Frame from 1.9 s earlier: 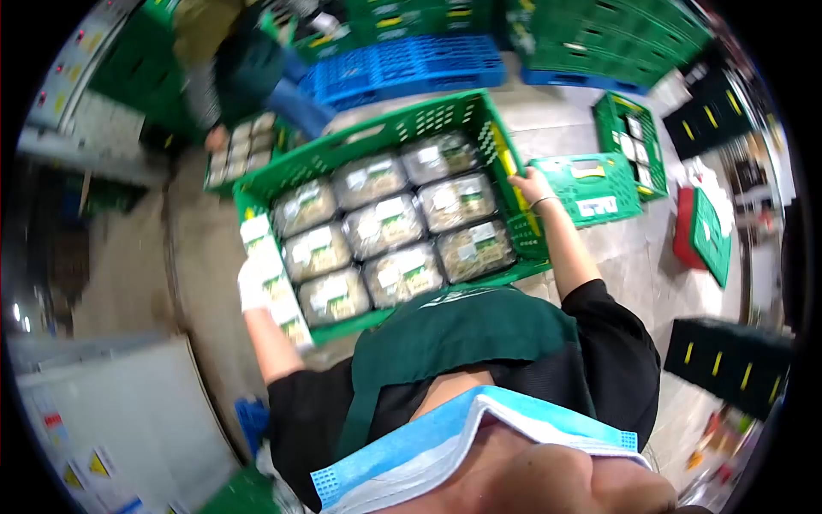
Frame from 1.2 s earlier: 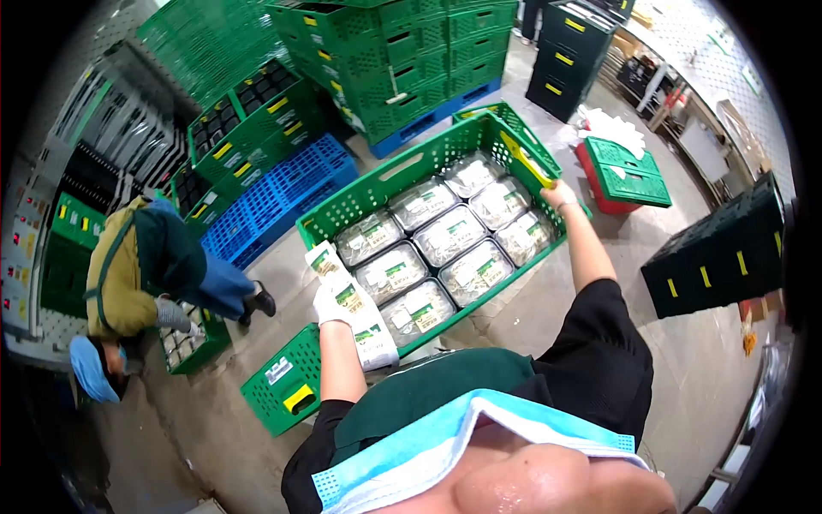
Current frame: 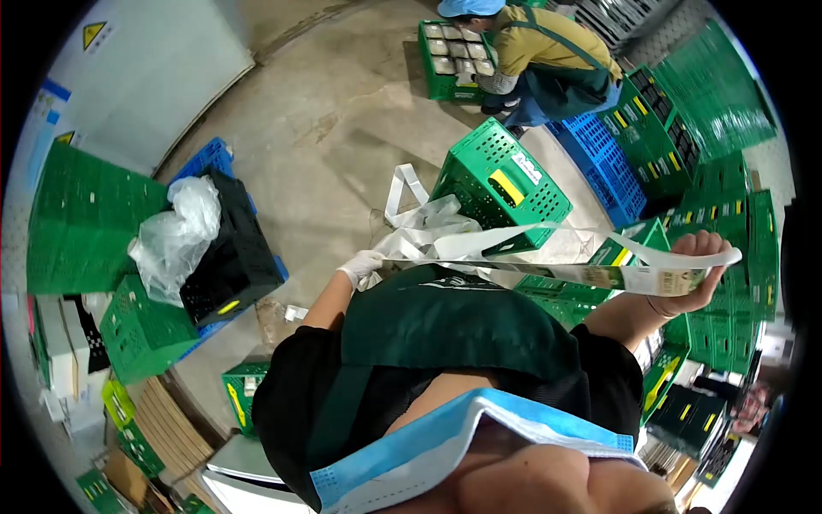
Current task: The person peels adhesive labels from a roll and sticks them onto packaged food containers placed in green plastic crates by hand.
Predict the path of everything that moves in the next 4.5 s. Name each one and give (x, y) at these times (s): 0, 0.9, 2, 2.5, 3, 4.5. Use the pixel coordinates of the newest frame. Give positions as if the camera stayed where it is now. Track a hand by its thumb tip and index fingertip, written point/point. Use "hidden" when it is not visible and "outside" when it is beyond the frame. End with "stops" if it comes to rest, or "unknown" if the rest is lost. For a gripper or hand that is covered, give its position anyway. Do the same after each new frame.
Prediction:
long strip of adhesive labels: (578, 272) (544, 263) (407, 148) (355, 150) (371, 142) (418, 148)
left hand: (389, 260)/(391, 261) (382, 153)/(384, 145) (415, 139)/(417, 108) (349, 140)/(356, 139) (376, 127)/(380, 125) (420, 137)/(427, 126)
right hand: (715, 266)/(713, 243) (561, 280)/(565, 276) (415, 160)/(423, 161) (435, 119)/(448, 110) (390, 131)/(398, 123) (472, 114)/(475, 108)

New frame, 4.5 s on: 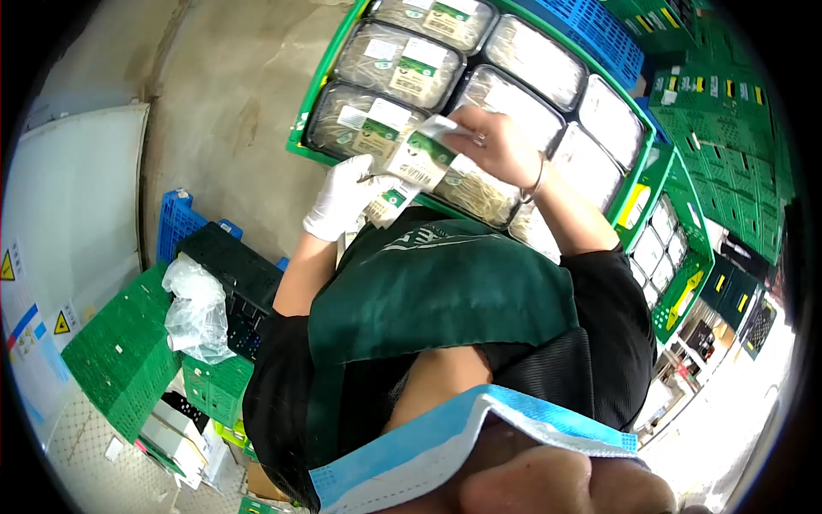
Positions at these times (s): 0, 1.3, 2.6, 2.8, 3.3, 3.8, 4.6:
long strip of adhesive labels: (389, 199) (473, 240) (424, 273) (471, 286) (521, 276) (535, 260) (535, 248)
left hand: (385, 182)/(386, 156) (464, 225)/(464, 211) (411, 276)/(415, 257) (466, 289)/(463, 278) (505, 277)/(507, 269) (520, 271)/(519, 264) (523, 260)/(522, 253)
right hand: (446, 146)/(445, 124) (491, 230)/(491, 215) (459, 269)/(466, 244) (483, 289)/(486, 280) (568, 258)/(580, 231) (606, 191)/(611, 180) (630, 140)/(635, 132)

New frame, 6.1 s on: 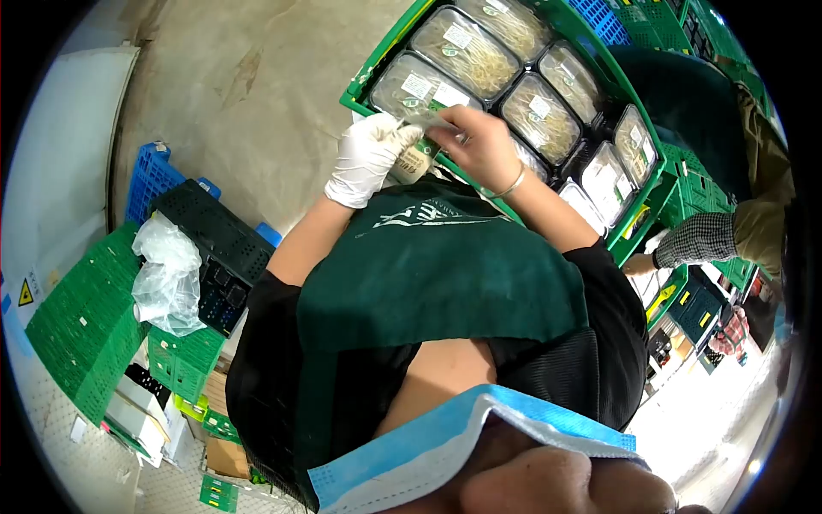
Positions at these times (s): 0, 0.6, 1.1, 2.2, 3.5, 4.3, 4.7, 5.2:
long strip of adhesive labels: (415, 148) (413, 135) (439, 96) (540, 172) (474, 261) (538, 277) (561, 260) (549, 271)
green and white adhesive label: hidden (435, 115) (519, 27) (553, 55) hidden hidden hidden hidden
green and white adhesive label: hidden hidden hidden hidden hidden (547, 266) (594, 238) (591, 241)
left hand: (411, 140)/(407, 134) (410, 133)/(411, 114) (425, 124)/(430, 111) (533, 191)/(527, 184) (455, 266)/(449, 267) (512, 292)/(518, 275) (549, 266)/(549, 258) (549, 262)/(550, 245)
right hand: (440, 130)/(444, 120) (456, 117)/(454, 99) (529, 24)/(543, 17) (579, 135)/(584, 111) (530, 218)/(532, 207) (557, 265)/(561, 248) (606, 240)/(608, 233) (585, 260)/(588, 242)

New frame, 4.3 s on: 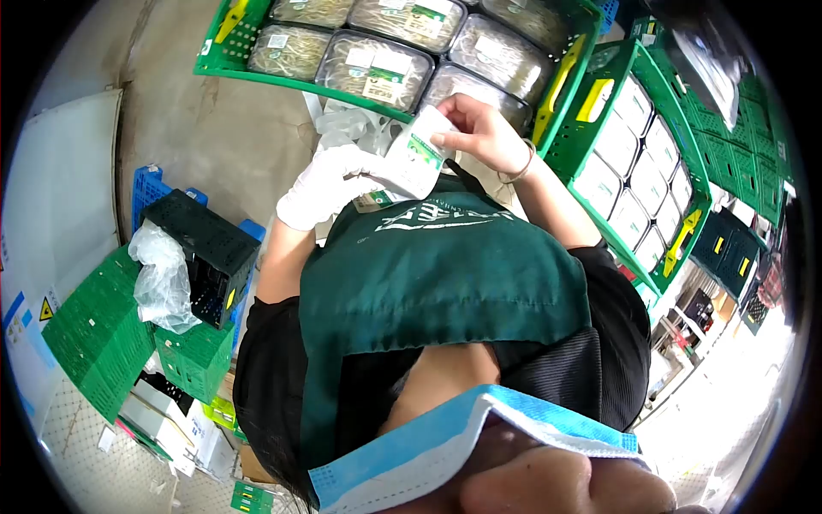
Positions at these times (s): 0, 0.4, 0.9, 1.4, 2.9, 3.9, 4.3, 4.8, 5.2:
long strip of adhesive labels: (411, 161) (457, 137) (434, 153) (443, 115) (240, 118) (236, 66) (222, 67) (244, 44) (264, 40)
green and white adhesive label: (425, 144) (501, 96) (504, 106) (506, 115) hidden hidden hidden hidden hidden
green and white adhesive label: hidden hidden (466, 124) (517, 68) hidden hidden hidden hidden hidden
green and white adhesive label: hidden hidden hidden hidden hidden (304, 31) outside outside outside
left hand: (373, 188)/(380, 165) (436, 147)/(433, 137) (422, 137)/(427, 118) (434, 128)/(425, 124) (236, 110)/(240, 103) (223, 84)/(225, 77) (205, 81)/(214, 73) (227, 61)/(231, 58) (239, 60)/(247, 49)
right hand: (434, 136)/(437, 114) (517, 91)/(521, 85) (492, 125)/(496, 105) (525, 60)/(532, 42) (257, 92)/(257, 81) (274, 4)/(286, 3) (277, 5)/outside outside outside

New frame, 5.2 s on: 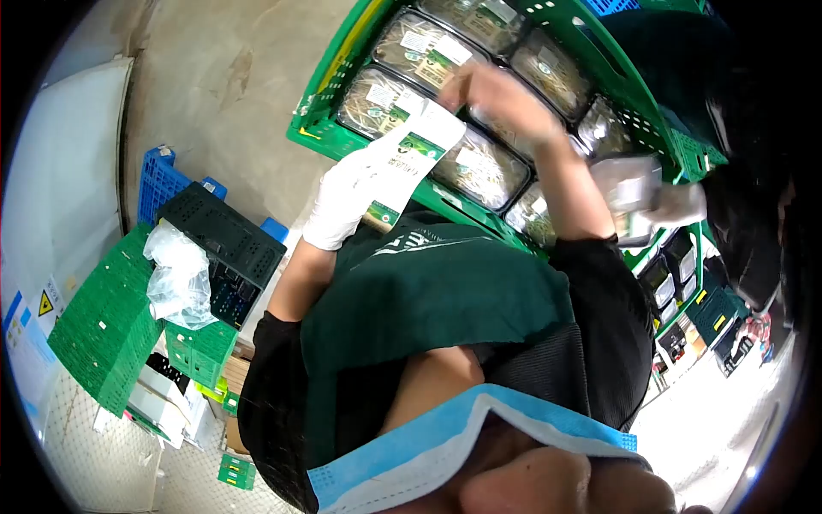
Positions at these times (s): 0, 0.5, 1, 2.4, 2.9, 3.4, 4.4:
long strip of adhesive labels: (414, 157) (492, 179) (502, 231) (433, 257) (508, 265) (503, 250) (516, 242)
green and white adhesive label: hidden hidden hidden (493, 178) (511, 193) stops
green and white adhesive label: hidden hidden hidden hidden (534, 257) (558, 236) (568, 259)
left hand: (384, 179)/(384, 153) (472, 193)/(471, 190) (497, 230)/(497, 212) (408, 273)/(410, 260) (506, 264)/(503, 252) (482, 249)/(484, 233) (500, 239)/(505, 226)
right hand: (466, 93)/(466, 78) (569, 87)/(578, 78) (528, 226)/(525, 210) (501, 183)/(522, 154) (556, 249)/(560, 238) (559, 223)/(569, 206) (564, 230)/(565, 211)

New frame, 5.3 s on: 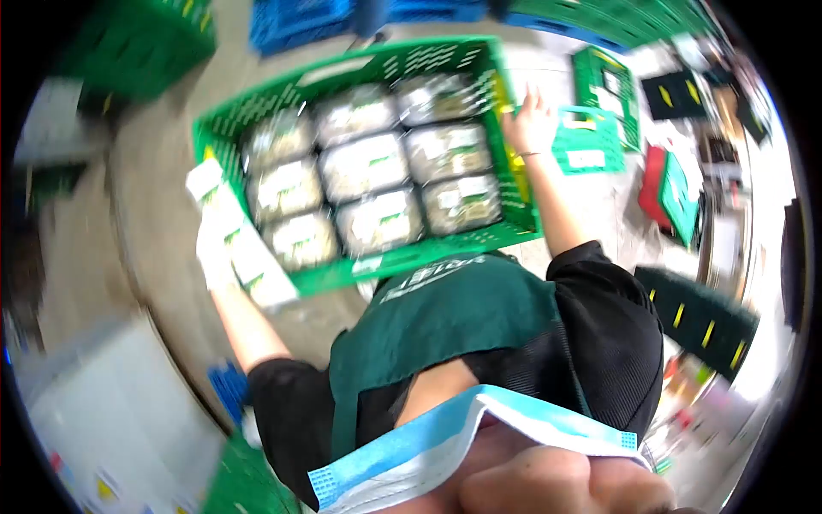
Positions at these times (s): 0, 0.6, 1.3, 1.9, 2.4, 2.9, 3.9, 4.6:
green plastic crate of food containers: (366, 167) (455, 148) (580, 114) (607, 115) stops
long strip of adhesive labels: (238, 238) (297, 234) (519, 109) (275, 341) (294, 323) (346, 242) (255, 294) (195, 249)
left hand: (222, 213)/(226, 205) (290, 212)/(290, 204) (508, 92)/(509, 90) (246, 361)/(234, 351) (277, 322)/(273, 313) (343, 258)/(336, 243) (199, 258)/(196, 244) (210, 209)/(208, 154)
right hand: (501, 117)/(523, 94) (575, 133)/(576, 131) (655, 183)/(673, 191) (517, 139)/(533, 108) (408, 185)/(402, 152) (370, 243)/(355, 210) (363, 140)/(353, 114) (332, 148)/(314, 105)

